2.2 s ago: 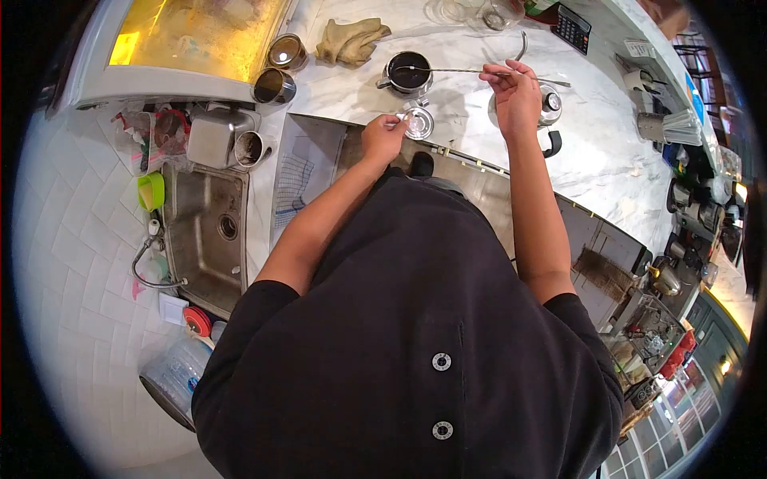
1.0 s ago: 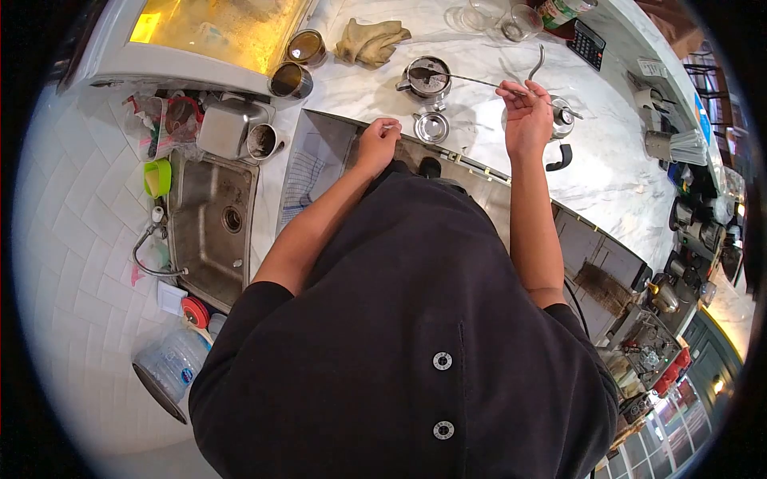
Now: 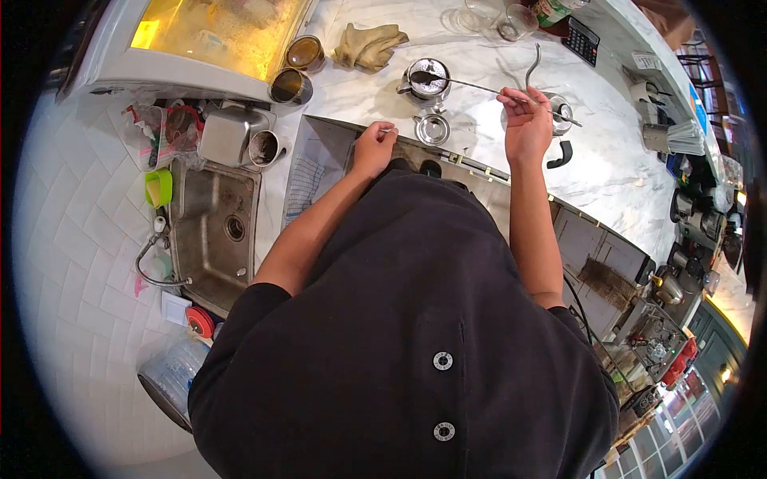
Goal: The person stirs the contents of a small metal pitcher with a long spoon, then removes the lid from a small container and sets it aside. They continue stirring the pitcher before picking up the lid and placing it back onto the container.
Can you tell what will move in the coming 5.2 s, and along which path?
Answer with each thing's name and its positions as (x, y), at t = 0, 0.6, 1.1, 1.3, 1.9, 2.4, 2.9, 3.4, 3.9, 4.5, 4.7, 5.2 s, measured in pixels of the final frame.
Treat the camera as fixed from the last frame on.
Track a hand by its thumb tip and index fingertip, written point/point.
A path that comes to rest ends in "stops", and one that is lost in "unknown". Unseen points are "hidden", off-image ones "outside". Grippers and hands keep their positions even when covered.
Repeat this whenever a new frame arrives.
long metal bar spoon: (495, 92) (496, 94) (504, 118) (504, 138) (488, 151) (485, 147) (486, 152) (491, 161) (522, 152) (498, 94) (496, 81) (496, 71)
metal filter press disc: (428, 75) (431, 77) (440, 94) (442, 112) (433, 131) stops
left hand: (395, 132)/(392, 130) (393, 134)/(389, 130) (395, 140)/(391, 136) (395, 143)/(391, 139) (392, 148)/(390, 144) (386, 147)/(384, 143) (384, 145)/(382, 142) (386, 148)/(386, 145) (386, 150)/(384, 143) (401, 96)/(394, 78) (405, 92)/(402, 83) (405, 89)/(403, 91)
right hand: (531, 102)/(530, 89) (535, 107)/(533, 94) (545, 135)/(545, 121) (540, 153)/(541, 141) (515, 161)/(514, 150) (508, 155)/(508, 145) (512, 160)/(510, 153) (519, 174)/(519, 166) (555, 178)/(557, 168) (509, 99)/(506, 82) (504, 88)/(497, 70) (492, 73)/(483, 61)

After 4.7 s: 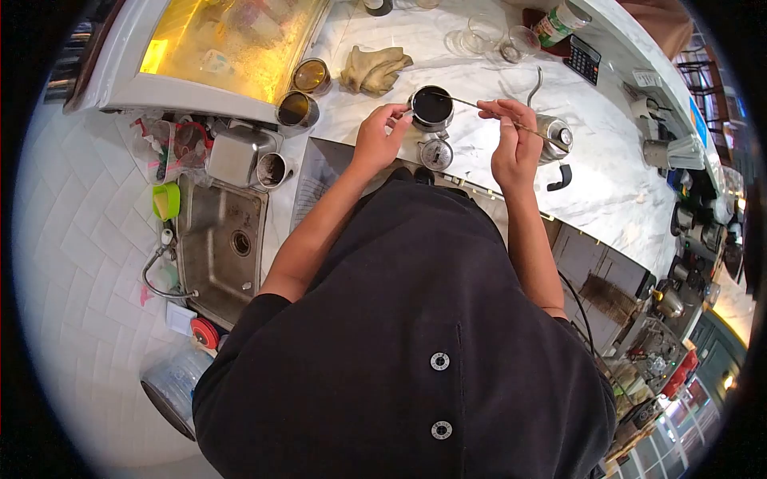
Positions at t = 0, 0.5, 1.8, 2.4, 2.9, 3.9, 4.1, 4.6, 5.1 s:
long metal bar spoon: (497, 113) (497, 102) (497, 111) (492, 110) (484, 119) (466, 134) (469, 137) (466, 140) (464, 146)
left hand: (409, 120)/(407, 110) (410, 116)/(407, 118) (410, 112)/(410, 113) (409, 111)/(410, 113) (410, 112)/(409, 120) (416, 114)/(407, 130) stops
right hand: (504, 119)/(498, 102) (494, 103)/(485, 91) (490, 112)/(485, 100) (485, 110)/(479, 100) (480, 123)/(474, 108) (458, 134)/(460, 118) (462, 134)/(463, 121) (458, 138)/(462, 125) (458, 144)/(462, 134)

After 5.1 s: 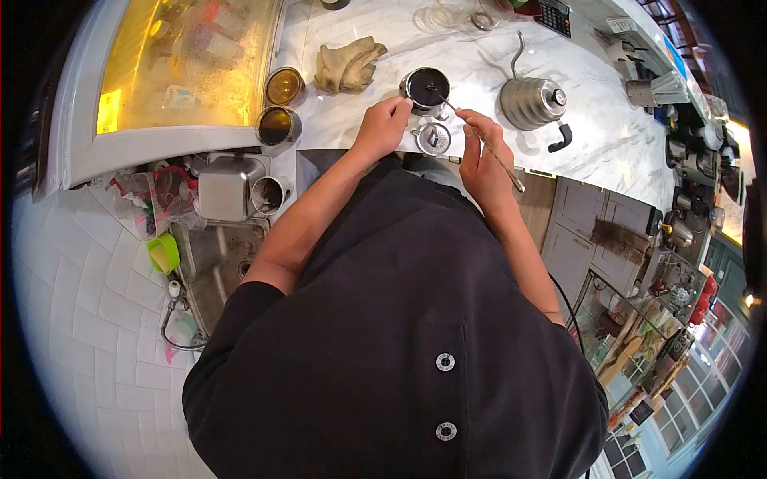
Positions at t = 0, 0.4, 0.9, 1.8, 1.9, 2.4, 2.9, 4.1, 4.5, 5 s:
right hand: (467, 129)/(470, 118) (468, 131)/(471, 120) (469, 133)/(473, 122) (469, 136)/(472, 122) (470, 136)/(474, 123) (472, 135)/(478, 124) (476, 132)/(480, 122) (476, 123)/(480, 112) (475, 119)/(476, 108) (469, 114)/(465, 103)

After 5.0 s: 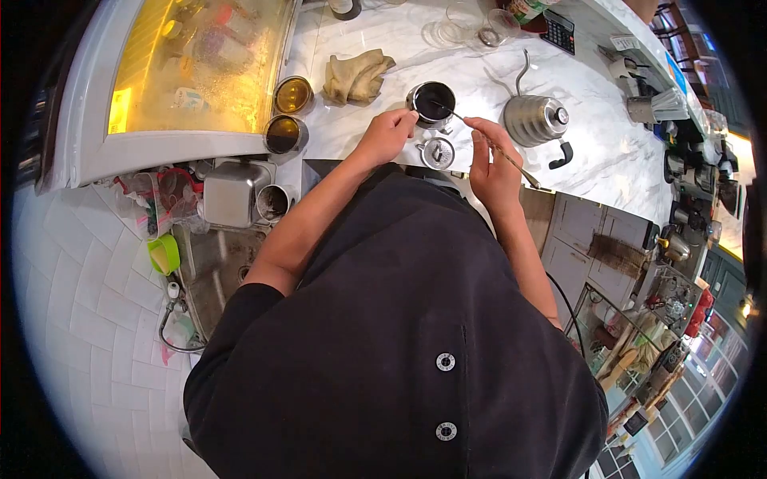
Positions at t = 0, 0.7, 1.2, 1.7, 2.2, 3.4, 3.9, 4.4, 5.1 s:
long metal bar spoon: (483, 135) (480, 135) (477, 132) (474, 141) (475, 146) (473, 152) (474, 149) stops
right hand: (475, 133)/(472, 122) (474, 131)/(469, 120) (471, 128)/(467, 117) (465, 138)/(469, 130) (466, 142)/(470, 134) (466, 149)/(468, 141) (467, 147)/(472, 138) (468, 148)/(470, 135) (470, 146)/(471, 131)

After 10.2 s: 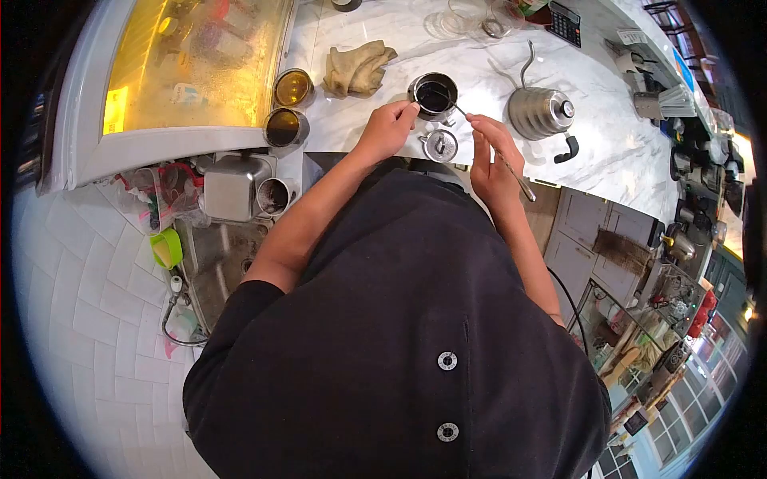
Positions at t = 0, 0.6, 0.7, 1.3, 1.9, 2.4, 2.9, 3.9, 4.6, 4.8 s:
long metal bar spoon: (483, 134) (486, 140) (487, 137) (485, 133) (483, 132) (482, 131) (485, 127) (500, 126) (511, 112) (517, 110)
right hand: (477, 132)/(476, 122) (478, 138)/(476, 126) (480, 134)/(477, 123) (477, 133)/(474, 121) (478, 132)/(472, 120) (476, 128)/(473, 117) (480, 126)/(477, 115) (491, 124)/(490, 110) (512, 114)/(505, 103) (519, 113)/(511, 100)

